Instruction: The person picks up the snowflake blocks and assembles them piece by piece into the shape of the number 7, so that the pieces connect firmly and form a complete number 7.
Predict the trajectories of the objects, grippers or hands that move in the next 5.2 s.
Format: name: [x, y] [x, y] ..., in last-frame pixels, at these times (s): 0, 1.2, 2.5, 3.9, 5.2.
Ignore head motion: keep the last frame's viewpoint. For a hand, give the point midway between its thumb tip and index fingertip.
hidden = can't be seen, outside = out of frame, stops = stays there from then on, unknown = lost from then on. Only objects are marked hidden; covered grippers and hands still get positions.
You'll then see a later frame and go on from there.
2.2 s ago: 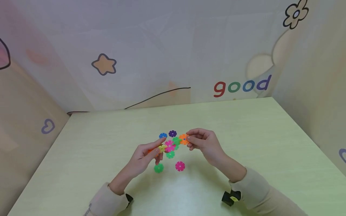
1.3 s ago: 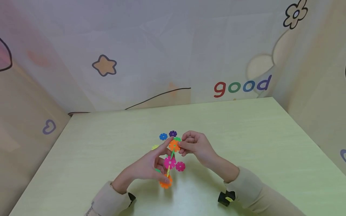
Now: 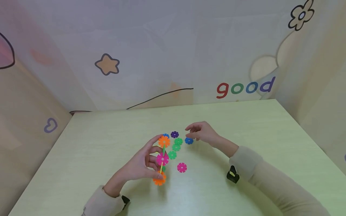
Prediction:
multicolored snowflake block assembly: [163, 159] [163, 158] [165, 158] [171, 160] [171, 160]
left hand: [166, 151] [166, 150] [169, 150] [173, 150] [175, 143]
right hand: [187, 131] [191, 138] [189, 140] [184, 143] [183, 145]

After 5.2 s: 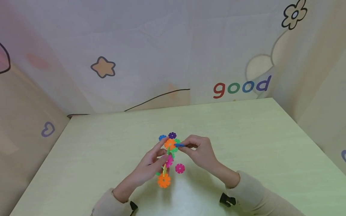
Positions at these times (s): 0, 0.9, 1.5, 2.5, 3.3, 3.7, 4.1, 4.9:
multicolored snowflake block assembly: [168, 161] [165, 164] [165, 164] [165, 164] [164, 158] [159, 155] [155, 154] [154, 151]
blue snowflake block: [180, 145] [179, 148] [178, 147] [178, 147] [175, 142] [168, 138] [164, 137] [162, 134]
left hand: [172, 144] [172, 147] [171, 147] [171, 146] [168, 141] [162, 138] [159, 137] [157, 135]
right hand: [180, 145] [179, 147] [177, 148] [178, 147] [176, 143] [179, 142] [181, 148] [180, 161]

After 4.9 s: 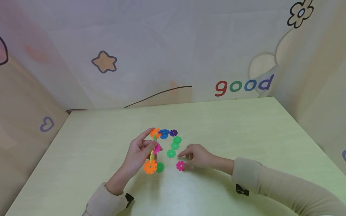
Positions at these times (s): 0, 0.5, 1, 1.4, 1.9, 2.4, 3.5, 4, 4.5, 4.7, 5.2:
multicolored snowflake block assembly: [156, 149] [155, 149] [157, 150] [158, 153] [159, 155] [160, 158] [163, 162] [163, 162] [157, 161] [156, 160] [154, 159]
blue snowflake block: [164, 132] [164, 132] [165, 134] [167, 137] [168, 138] [170, 140] [172, 142] [172, 144] [167, 141] [165, 141] [164, 140]
pink snowflake block: [181, 166] [181, 166] [183, 166] [184, 159] [185, 147] [186, 142] [183, 142] [181, 144] [176, 142] [173, 140] [172, 140]
left hand: [159, 133] [159, 133] [160, 134] [162, 136] [164, 137] [167, 140] [170, 143] [170, 144] [165, 143] [163, 142] [161, 141]
right hand: [181, 159] [182, 162] [184, 162] [183, 155] [182, 145] [183, 139] [179, 139] [178, 141] [182, 139] [184, 136] [181, 131]

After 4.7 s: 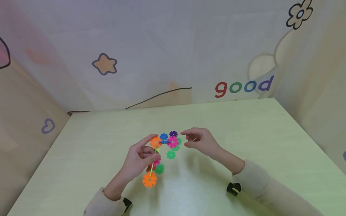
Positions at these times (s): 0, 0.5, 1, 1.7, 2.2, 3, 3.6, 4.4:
blue snowflake block: [164, 142] [163, 142] [160, 139] [159, 139] [159, 139] [159, 137] [159, 139] [161, 141]
pink snowflake block: [172, 142] [172, 141] [168, 139] [168, 138] [168, 138] [168, 137] [168, 138] [169, 140]
purple snowflake block: [174, 134] [174, 134] [174, 134] [174, 134] [177, 131] [182, 132] [185, 134] [184, 138]
left hand: [162, 143] [161, 142] [158, 140] [157, 139] [157, 140] [157, 137] [158, 138] [159, 140]
right hand: [183, 137] [181, 132] [177, 129] [176, 133] [179, 128] [182, 129] [185, 131] [184, 135]

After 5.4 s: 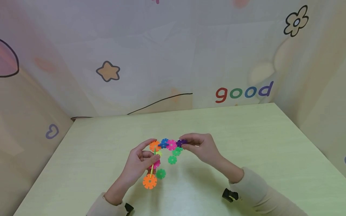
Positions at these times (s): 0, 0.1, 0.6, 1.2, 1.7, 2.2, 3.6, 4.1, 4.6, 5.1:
multicolored snowflake block assembly: [155, 163] [155, 163] [151, 169] [153, 170] [153, 172] [152, 171] [148, 171] stops
blue snowflake block: [163, 146] [163, 146] [160, 151] [159, 152] [160, 153] [158, 152] [155, 153] stops
pink snowflake block: [171, 145] [171, 145] [169, 151] [167, 152] [168, 153] [167, 152] [163, 153] stops
purple snowflake block: [182, 143] [181, 143] [178, 149] [176, 151] [177, 152] [176, 150] [172, 152] stops
green snowflake block: [180, 149] [180, 149] [180, 149] [180, 149] [180, 149] [180, 149] [180, 149] [180, 149] [181, 146] [187, 145]
left hand: [162, 145] [162, 145] [165, 147] [169, 149] [170, 151] [169, 150] [165, 150] stops
right hand: [182, 141] [181, 141] [178, 147] [177, 149] [178, 152] [176, 151] [181, 142] [180, 145] [183, 144] [184, 142]

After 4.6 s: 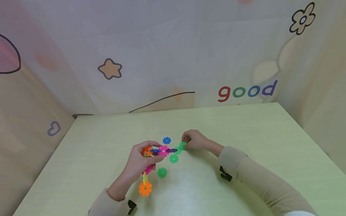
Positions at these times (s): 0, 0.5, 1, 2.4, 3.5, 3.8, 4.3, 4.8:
multicolored snowflake block assembly: [148, 169] [149, 169] [149, 168] [152, 167] [153, 169] [152, 168] [143, 167] [141, 168]
blue snowflake block: [155, 151] [155, 151] [156, 150] [158, 148] [159, 150] [157, 148] [149, 148] [146, 148]
pink snowflake block: [164, 151] [164, 151] [164, 150] [167, 149] [167, 150] [165, 149] [157, 148] [155, 148]
purple snowflake block: [172, 151] [172, 150] [173, 150] [175, 148] [176, 149] [174, 148] [166, 147] [164, 147]
green snowflake block: [183, 145] [188, 144] [190, 145] [188, 146] [185, 149] [183, 148] [174, 147] [171, 147]
left hand: [165, 148] [165, 148] [165, 147] [169, 146] [169, 148] [168, 147] [160, 146] [158, 146]

